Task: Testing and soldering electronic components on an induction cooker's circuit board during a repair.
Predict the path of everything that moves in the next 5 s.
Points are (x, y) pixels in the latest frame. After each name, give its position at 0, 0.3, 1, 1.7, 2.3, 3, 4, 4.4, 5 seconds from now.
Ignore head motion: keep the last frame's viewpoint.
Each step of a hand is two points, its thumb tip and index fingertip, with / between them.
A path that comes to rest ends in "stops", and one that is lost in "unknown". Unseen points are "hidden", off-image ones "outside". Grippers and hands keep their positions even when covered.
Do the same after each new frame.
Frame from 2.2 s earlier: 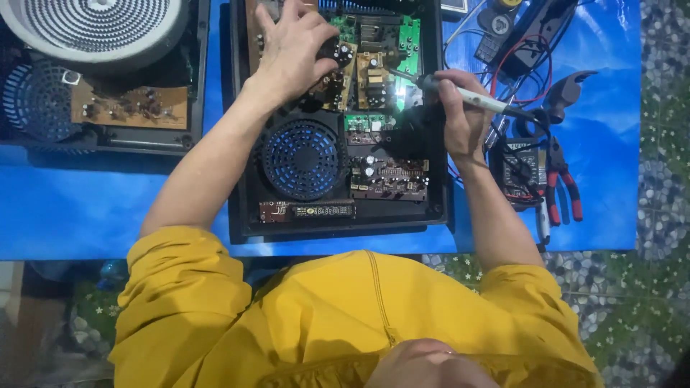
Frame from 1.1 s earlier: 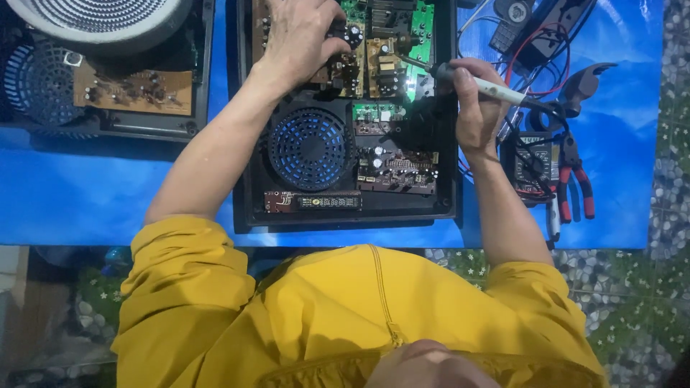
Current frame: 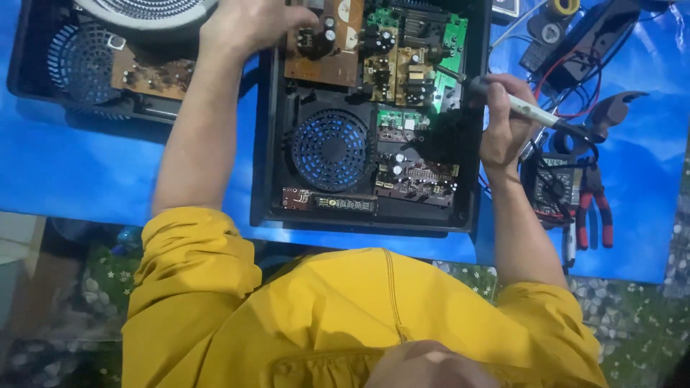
white and grey soldering iron: (510, 101) (511, 101) (508, 99) (509, 97) (508, 97) (521, 92) (508, 105) (527, 93) (533, 88)
left hand: (314, 20)/(295, 6) (333, 58)/(334, 10) unknown
right hand: (498, 85)/(487, 78) (496, 85)/(486, 79) (496, 85)/(486, 78) (496, 84)/(488, 77) (496, 83)/(486, 78) (513, 80)/(503, 73) (494, 87)/(485, 88) (519, 74)/(508, 75) (521, 72)/(513, 66)

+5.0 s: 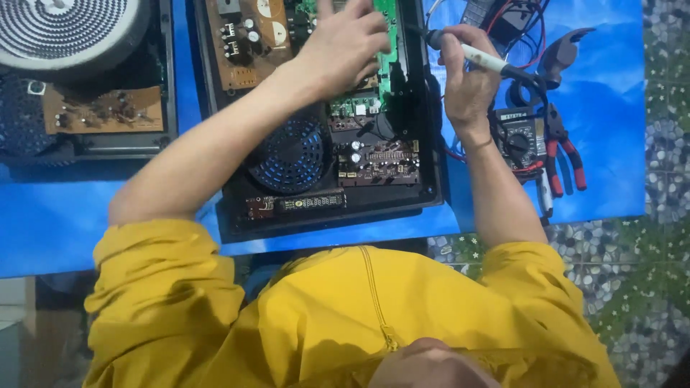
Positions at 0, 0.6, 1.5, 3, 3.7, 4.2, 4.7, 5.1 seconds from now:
white and grey soldering iron: (466, 51) (472, 47) (476, 52) (463, 54) (461, 55) (462, 49) (443, 29) (464, 33)
left hand: (379, 66)/(384, 47) (397, 59)/(396, 48) unknown
right hand: (450, 37)/(443, 33) (457, 35)/(450, 30) (463, 39)/(453, 35) (446, 44)/(440, 36) (444, 43)/(438, 36) (445, 36)/(437, 29) (429, 15)/(419, 9) (452, 18)/(444, 16)

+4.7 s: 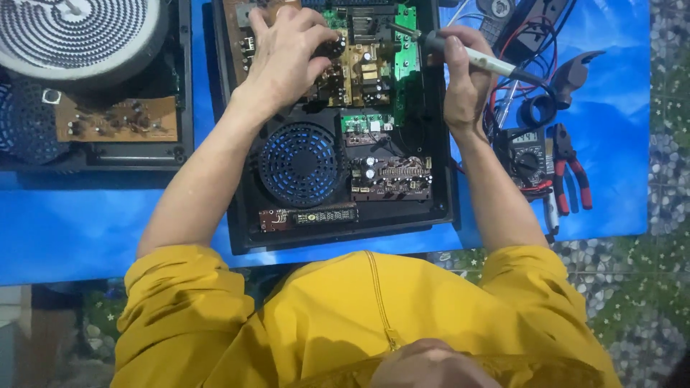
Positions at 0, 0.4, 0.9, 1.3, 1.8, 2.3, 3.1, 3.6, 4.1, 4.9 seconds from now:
white and grey soldering iron: (467, 54) (487, 58) (477, 57) (477, 58) (476, 57) (489, 61) (491, 81) (496, 82) (495, 92) (464, 104)
left hand: (328, 62)/(333, 32) (322, 54)/(330, 34) (324, 55)/(330, 34) (323, 52)/(329, 34) (325, 54)/(331, 34) (327, 60)/(332, 35) (403, 64)/(400, 29) (407, 61)/(395, 33) (362, 81)/(357, 54) (353, 118)/(354, 101)
right hand: (455, 41)/(443, 33) (476, 44)/(467, 40) (464, 46)/(459, 38) (459, 47)/(454, 37) (462, 46)/(455, 39) (475, 49)/(469, 39) (473, 69)/(462, 67) (481, 70)/(472, 63) (483, 79)/(466, 81) (450, 96)/(437, 94)

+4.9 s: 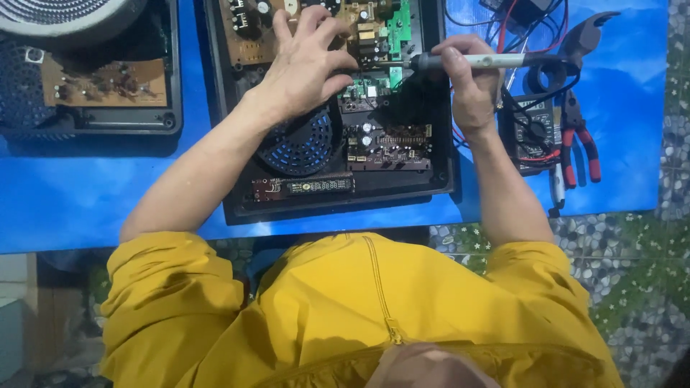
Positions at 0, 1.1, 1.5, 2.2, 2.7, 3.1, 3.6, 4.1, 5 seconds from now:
white and grey soldering iron: (466, 61) (476, 57) (488, 56) (484, 56) (481, 60) (475, 63) (477, 61) stops
left hand: (350, 84)/(351, 65) (354, 64)/(348, 54) (357, 105)/(349, 78) (355, 105)/(342, 80) (353, 101)/(343, 84) (355, 104)/(347, 92) (354, 102)/(348, 90) (357, 110)/(349, 90) (355, 104)/(346, 94)
right hand: (451, 52)/(437, 52) (465, 44)/(450, 49) (472, 41)/(456, 57) (465, 45)/(451, 59) (465, 46)/(450, 61) (459, 50)/(446, 62) (462, 47)/(445, 60) stops

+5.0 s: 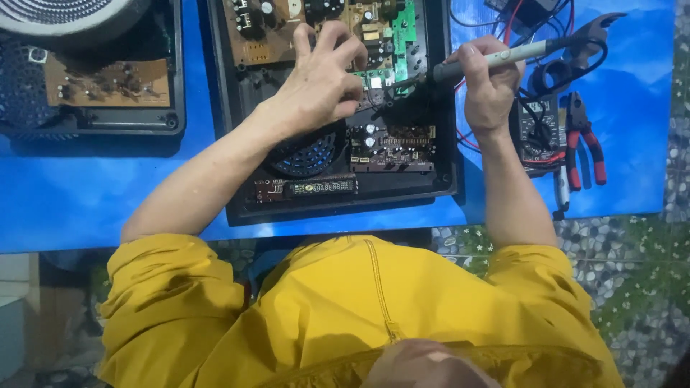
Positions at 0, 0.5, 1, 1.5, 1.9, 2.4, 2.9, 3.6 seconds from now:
white and grey soldering iron: (484, 61) (481, 65) (478, 65) (492, 59) (499, 57) (498, 43) (495, 49) (479, 58)
left hand: (358, 106)/(349, 97) (356, 104)/(352, 91) (358, 112)/(350, 96) (356, 86)/(346, 74) (354, 83)/(344, 70) (346, 61)/(347, 39) (343, 67)/(348, 43) (340, 51)/(341, 33)
right hand: (468, 47)/(454, 62) (464, 49)/(449, 64) (462, 50)/(446, 65) (475, 43)/(458, 57) (487, 38)/(470, 49) (485, 27)/(471, 22) (473, 38)/(469, 28) (460, 46)/(449, 41)

